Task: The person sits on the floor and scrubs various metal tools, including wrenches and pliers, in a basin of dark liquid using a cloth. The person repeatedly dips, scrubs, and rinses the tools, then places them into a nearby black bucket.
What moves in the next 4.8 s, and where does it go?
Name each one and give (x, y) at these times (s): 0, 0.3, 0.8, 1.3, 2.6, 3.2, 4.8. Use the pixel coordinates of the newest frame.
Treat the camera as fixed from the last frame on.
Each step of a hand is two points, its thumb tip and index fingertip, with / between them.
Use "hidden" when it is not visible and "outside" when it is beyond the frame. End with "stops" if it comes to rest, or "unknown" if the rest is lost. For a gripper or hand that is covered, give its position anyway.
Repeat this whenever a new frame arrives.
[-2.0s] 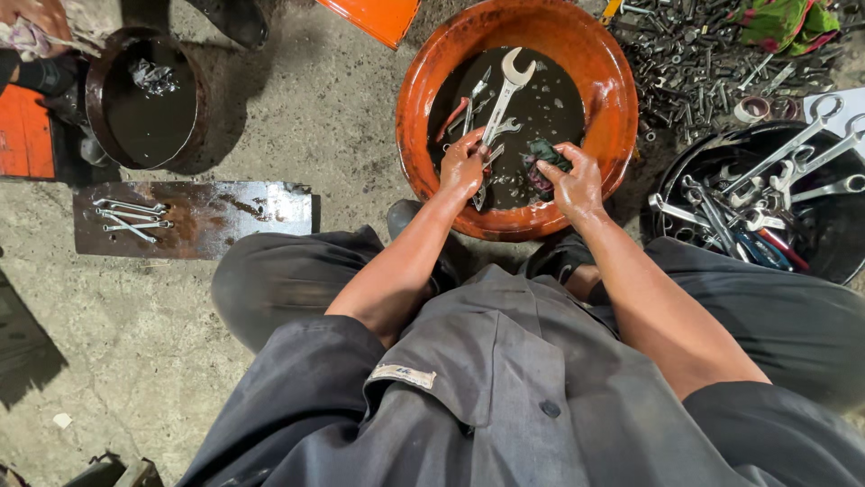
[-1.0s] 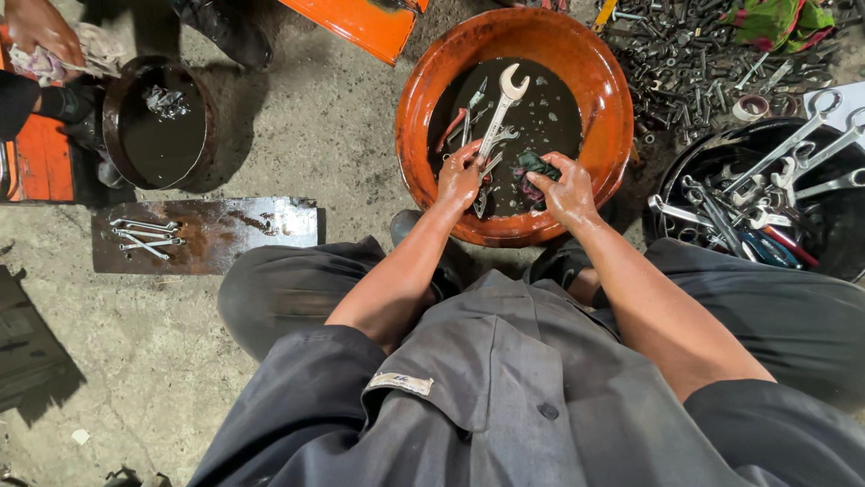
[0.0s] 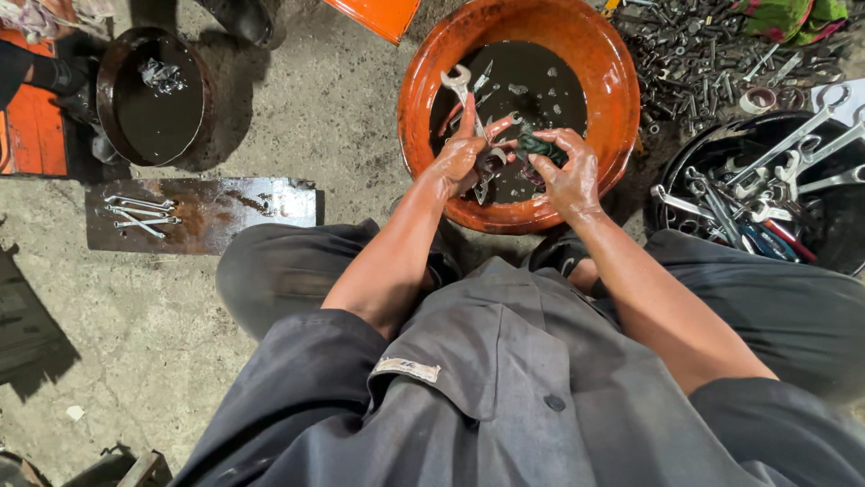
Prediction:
dark green scrubbing cloth: (538, 147) (533, 156) (569, 114) (550, 110) (601, 118) (542, 148) (550, 169)
large silver open-end wrench: (474, 122) (500, 117) (557, 134) (537, 158) (564, 150) (522, 119) (519, 113)
left hand: (492, 138)/(468, 94) (491, 147)/(512, 91) (513, 118)/(559, 124) (527, 125)/(549, 130) (540, 179)/(557, 151) (532, 120)/(539, 120) (533, 131)/(538, 122)
right hand: (534, 159)/(539, 142) (525, 171)/(527, 149) (557, 115)/(564, 109) (552, 108)/(564, 88) (611, 117)/(616, 104) (551, 154)/(549, 140) (552, 161)/(567, 138)

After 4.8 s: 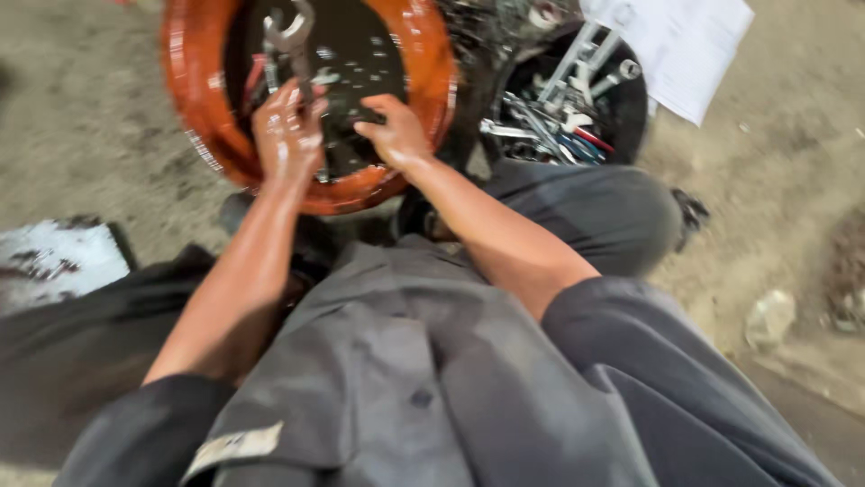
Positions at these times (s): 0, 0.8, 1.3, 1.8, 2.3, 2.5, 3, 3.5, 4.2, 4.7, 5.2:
dark green scrubbing cloth: (362, 133) (344, 130) (344, 130) (376, 132) (378, 140) (371, 134) (366, 132) (365, 136) (418, 111) (403, 124) hidden
large silver open-end wrench: (300, 74) (615, 52) hidden hidden hidden hidden hidden hidden hidden hidden hidden
long silver open-end wrench: hidden hidden (298, 99) (298, 77) (320, 61) (312, 72) (314, 84) (364, 94) (386, 145) (358, 130) (360, 97)
left hand: (323, 94)/(326, 83) (309, 129)/(306, 130) (282, 114)/(284, 112) (309, 120)/(308, 93) (329, 128)/(327, 81) (320, 135)/(322, 87) (325, 150)/(322, 86) (351, 158)/(340, 124) (370, 171)/(368, 179) (333, 155)/(334, 165) (352, 147)/(351, 159)
right hand: (363, 124)/(371, 97) (600, 46)/(604, 35) (371, 149)/(370, 116) (387, 141)/(385, 124) (391, 145)/(382, 124) (385, 134)/(379, 106) (378, 132)/(364, 107) (355, 143)/(356, 128) (401, 100)/(407, 96) (394, 105)/(395, 105) (386, 82)/(370, 81)

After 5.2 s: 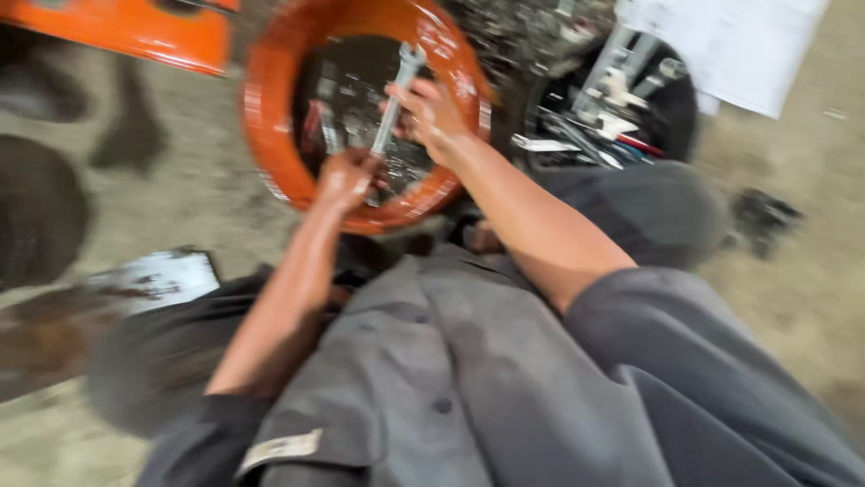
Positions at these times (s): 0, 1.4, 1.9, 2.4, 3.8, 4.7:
dark green scrubbing cloth: hidden (409, 147) (384, 157) (394, 148) hidden (392, 139)
long silver open-end wrench: (392, 108) (657, 118) stops
silver open-end wrench: hidden (340, 127) (349, 120) (372, 121) (359, 109) (371, 158)
left hand: (393, 156)/(393, 167) (343, 159)/(342, 159) (351, 150)/(355, 156) (354, 146)/(368, 144) (372, 146)/(377, 158) (383, 158)/(384, 158)
right hand: (416, 91)/(403, 93) (417, 159)/(417, 143) (392, 158)/(385, 142) (402, 142)/(382, 134) (377, 88)/(363, 89) (370, 146)/(384, 138)

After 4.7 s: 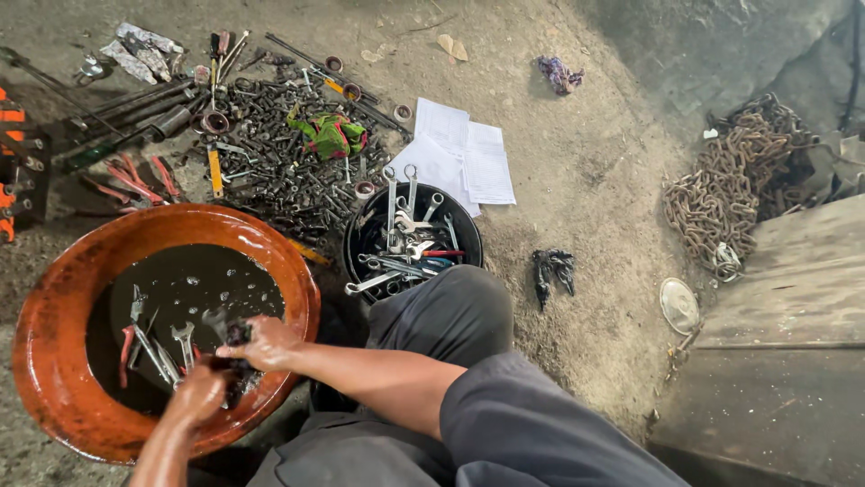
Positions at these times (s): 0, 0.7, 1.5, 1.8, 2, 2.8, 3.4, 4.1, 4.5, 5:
dark green scrubbing cloth: (238, 341) (233, 357) (241, 342) (276, 301) (279, 318) (270, 329) (250, 355) (250, 355) (262, 340) (242, 337)
silver open-end wrench: (220, 368) (168, 348) (197, 345) (206, 344) (203, 349) (164, 362) (277, 265) hidden hidden hidden
silver open-end wrench: (186, 352) hidden hidden hidden hidden hidden hidden (157, 359) (160, 367) (174, 349)
left hand: (234, 363)/(234, 363) (133, 336)/(150, 330) (215, 372)/(212, 340) (211, 352)/(204, 337) (206, 341)/(202, 329) (141, 348)/(129, 340) (212, 334)/(206, 321) (175, 392)/(158, 390) (171, 404)/(158, 402) (201, 375)/(202, 371)
right hand: (216, 356)/(228, 344) (245, 365)/(227, 338) (237, 335)/(236, 314) (253, 320)/(263, 296) (246, 326)/(248, 307) (239, 349)/(236, 333) (303, 280)/(298, 269) (213, 347)/(200, 321) (234, 347)/(233, 332) (211, 351)/(203, 339)

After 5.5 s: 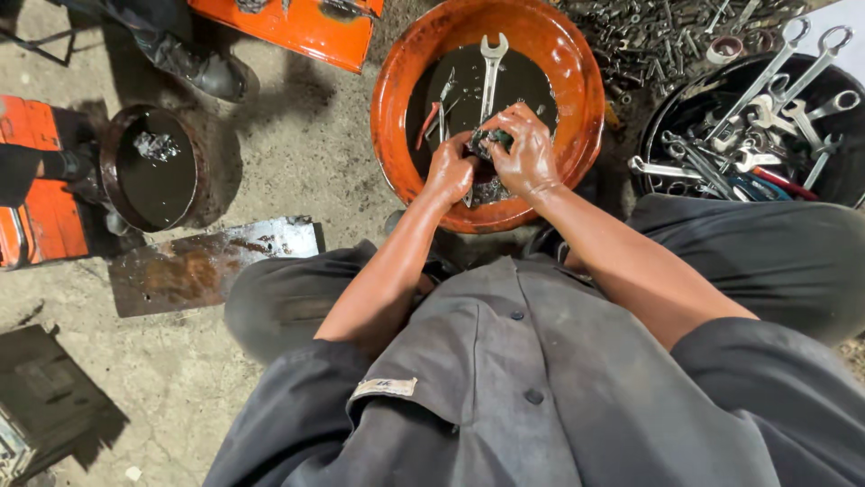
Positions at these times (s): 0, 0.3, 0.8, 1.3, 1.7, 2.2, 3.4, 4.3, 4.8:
dark green scrubbing cloth: (492, 142) (521, 81) (523, 79) (539, 67) (528, 90) (533, 120) (512, 136) (533, 81) (529, 126)
silver open-end wrench: (488, 92) (507, 131) (507, 129) (510, 122) (501, 136) (506, 143) (507, 103) (503, 110) (476, 130)
left hand: (480, 160)/(483, 143) (501, 168)/(510, 161) (498, 168)/(507, 163) (499, 171)/(509, 167) (491, 185)/(496, 177) (503, 166)/(503, 150) (507, 156)/(513, 119) (498, 142)/(508, 125) (472, 147)/(475, 147)
right hand: (491, 143)/(490, 131) (517, 89)/(522, 77) (512, 87)/(514, 76) (526, 69)/(531, 59) (504, 93)/(511, 75) (534, 91)/(544, 100) (505, 119)/(507, 108) (521, 89)/(527, 73) (527, 120)/(530, 101)

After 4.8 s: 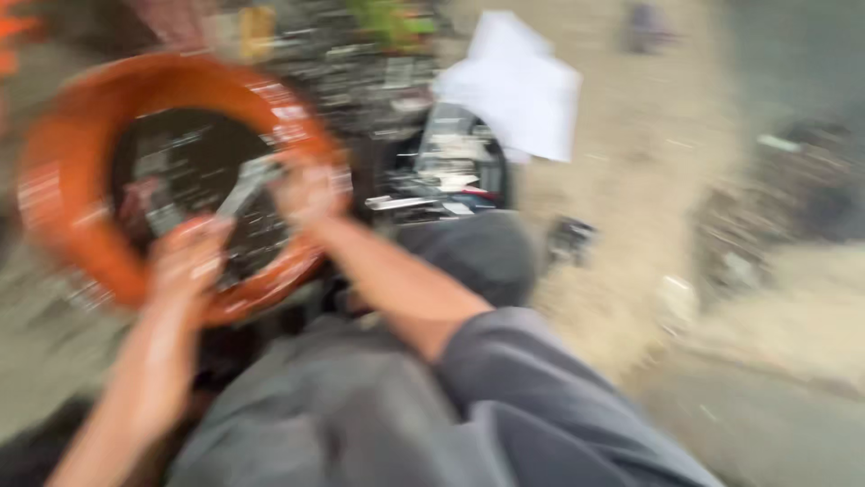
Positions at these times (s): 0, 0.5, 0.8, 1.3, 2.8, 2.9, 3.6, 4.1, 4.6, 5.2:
dark green scrubbing cloth: (292, 191) (302, 224) (267, 230) (267, 230) (263, 178) (264, 186) (233, 151) (239, 194) (266, 154) (288, 164)
silver open-end wrench: (235, 200) (306, 190) (299, 176) (471, 89) hidden hidden hidden hidden hidden hidden
red-handled pliers: (216, 221) (216, 221) (216, 221) (216, 221) (184, 206) (195, 208) (201, 193) (203, 184) (222, 173) (275, 172)
left hand: (236, 220)/(240, 218) (289, 226)/(289, 214) (271, 209)/(265, 215) (196, 215)/(199, 223) (264, 217)/(221, 217) (257, 214)/(232, 213) (231, 199)/(262, 209) (220, 190)/(252, 190) (243, 190)/(247, 177) (290, 214)/(274, 185)
right hand: (290, 183)/(288, 165) (293, 184)/(292, 187) (294, 166)/(288, 180) (454, 99)/(461, 96) (287, 203)/(271, 169) (290, 203)/(276, 178) (233, 151)/(232, 137) (241, 195)/(240, 177) (268, 149)/(265, 140) (300, 155)/(298, 126)

